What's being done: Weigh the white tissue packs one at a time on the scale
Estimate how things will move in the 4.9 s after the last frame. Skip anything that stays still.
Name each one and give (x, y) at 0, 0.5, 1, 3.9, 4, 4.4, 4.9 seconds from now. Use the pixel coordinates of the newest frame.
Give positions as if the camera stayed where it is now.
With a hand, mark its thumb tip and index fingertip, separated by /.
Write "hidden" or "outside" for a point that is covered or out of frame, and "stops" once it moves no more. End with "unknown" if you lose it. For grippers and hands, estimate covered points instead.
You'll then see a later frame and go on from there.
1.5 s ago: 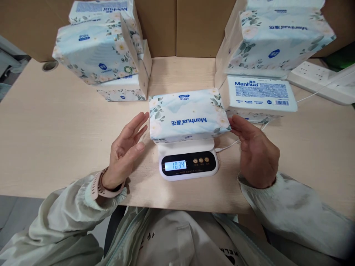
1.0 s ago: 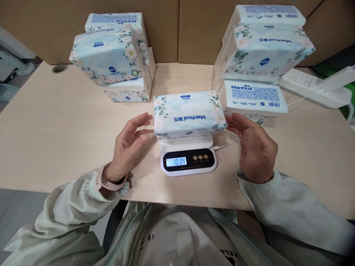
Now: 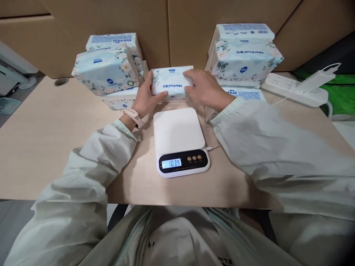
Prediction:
white floral tissue pack: (244, 96) (244, 96) (238, 104) (183, 119) stops
right hand: (186, 89)/(182, 82) (180, 100)/(176, 100) (274, 98)/(259, 96) unknown

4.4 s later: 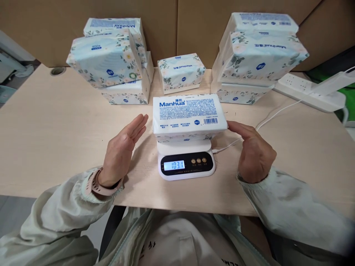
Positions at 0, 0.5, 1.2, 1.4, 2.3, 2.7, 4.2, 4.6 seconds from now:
white floral tissue pack: (189, 117) (189, 117) (181, 82) (180, 85) (184, 76) stops
white floral tissue pack: (263, 57) (263, 57) (263, 57) (263, 57) (254, 54) (202, 102) (188, 115) (188, 115)
left hand: (122, 133)/(142, 116) (151, 149)/(142, 120) (168, 92)/(157, 83) (169, 94)/(157, 84) (223, 20)/(253, 36) (145, 134)/(164, 108) (128, 128)/(145, 113) (142, 136)/(149, 125)
right hand: (245, 139)/(232, 124) (230, 141)/(238, 113) (204, 84)/(202, 65) (200, 87)/(199, 72) (289, 62)/(278, 34) (234, 122)/(223, 93) (239, 143)/(231, 114) (236, 139)/(228, 116)

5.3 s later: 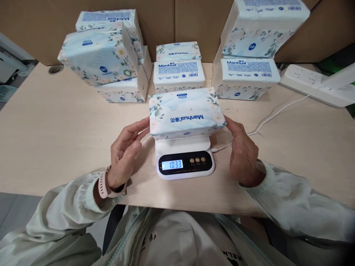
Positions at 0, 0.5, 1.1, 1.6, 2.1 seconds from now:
white floral tissue pack: (186, 113) (188, 106) (178, 9) (180, 29) (180, 29)
white floral tissue pack: (246, 78) (246, 78) (246, 78) (246, 78) (263, 73)
left hand: (140, 139)/(147, 121) (153, 152)/(154, 116) unknown
right hand: (232, 138)/(224, 115) (217, 140)/(229, 102) (192, 35)/outside (310, 64)/(292, 51) (291, 92)/(301, 64)

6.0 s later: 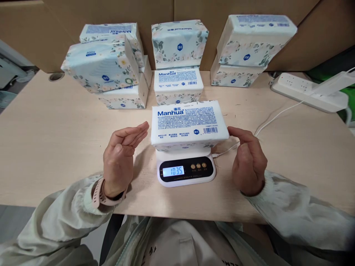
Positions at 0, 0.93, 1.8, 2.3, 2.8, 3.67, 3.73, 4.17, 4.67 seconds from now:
white floral tissue pack: (189, 126) (199, 78) (180, 60) stops
white floral tissue pack: (255, 40) (255, 40) (259, 39) (262, 66) (215, 109) (190, 131) stops
left hand: (121, 139)/(138, 132) (163, 129)/(157, 97) outside/(275, 13) (256, 49)/(246, 60) (169, 162)/(197, 119) (112, 148)/(135, 120) (112, 148)/(136, 121) (115, 150)/(141, 126) (120, 152)/(145, 132)

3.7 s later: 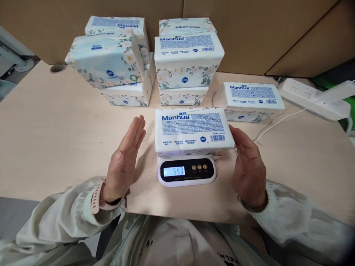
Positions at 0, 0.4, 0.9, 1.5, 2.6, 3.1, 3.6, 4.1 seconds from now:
white floral tissue pack: (193, 132) (193, 132) (193, 132) (193, 132) (111, 114) stops
white floral tissue pack: (250, 102) (250, 102) (250, 102) (250, 102) (250, 102) (250, 102) (266, 95) (184, 128)
left hand: (115, 146)/(141, 120) (119, 148)/(145, 125) (124, 150)/(149, 132) (125, 150)/(149, 138) (90, 119)/(91, 107) (207, 79)/(220, 86) (223, 122)/(248, 100) (135, 145)/(151, 121)

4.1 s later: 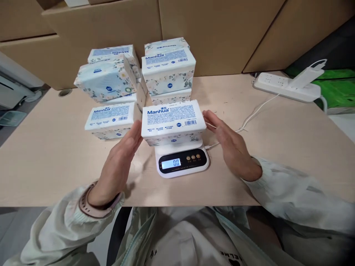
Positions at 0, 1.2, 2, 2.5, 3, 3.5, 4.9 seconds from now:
white floral tissue pack: (169, 71) (169, 71) (169, 71) (169, 71) (169, 71) (169, 71) (163, 86)
white floral tissue pack: (173, 123) (173, 124) (173, 124) (173, 124) (173, 124) (151, 113) (93, 100)
left hand: (132, 137)/(144, 119) (133, 144)/(147, 120) (136, 147)/(142, 119) (133, 154)/(134, 124) (130, 151)/(135, 126) (124, 150)/(124, 118) (125, 115)/(130, 82)
right hand: (216, 128)/(206, 109) (240, 129)/(221, 112) (232, 152)/(217, 126) (239, 145)/(225, 121) (232, 142)/(215, 121) (180, 147)/(181, 103) (199, 97)/(188, 69)

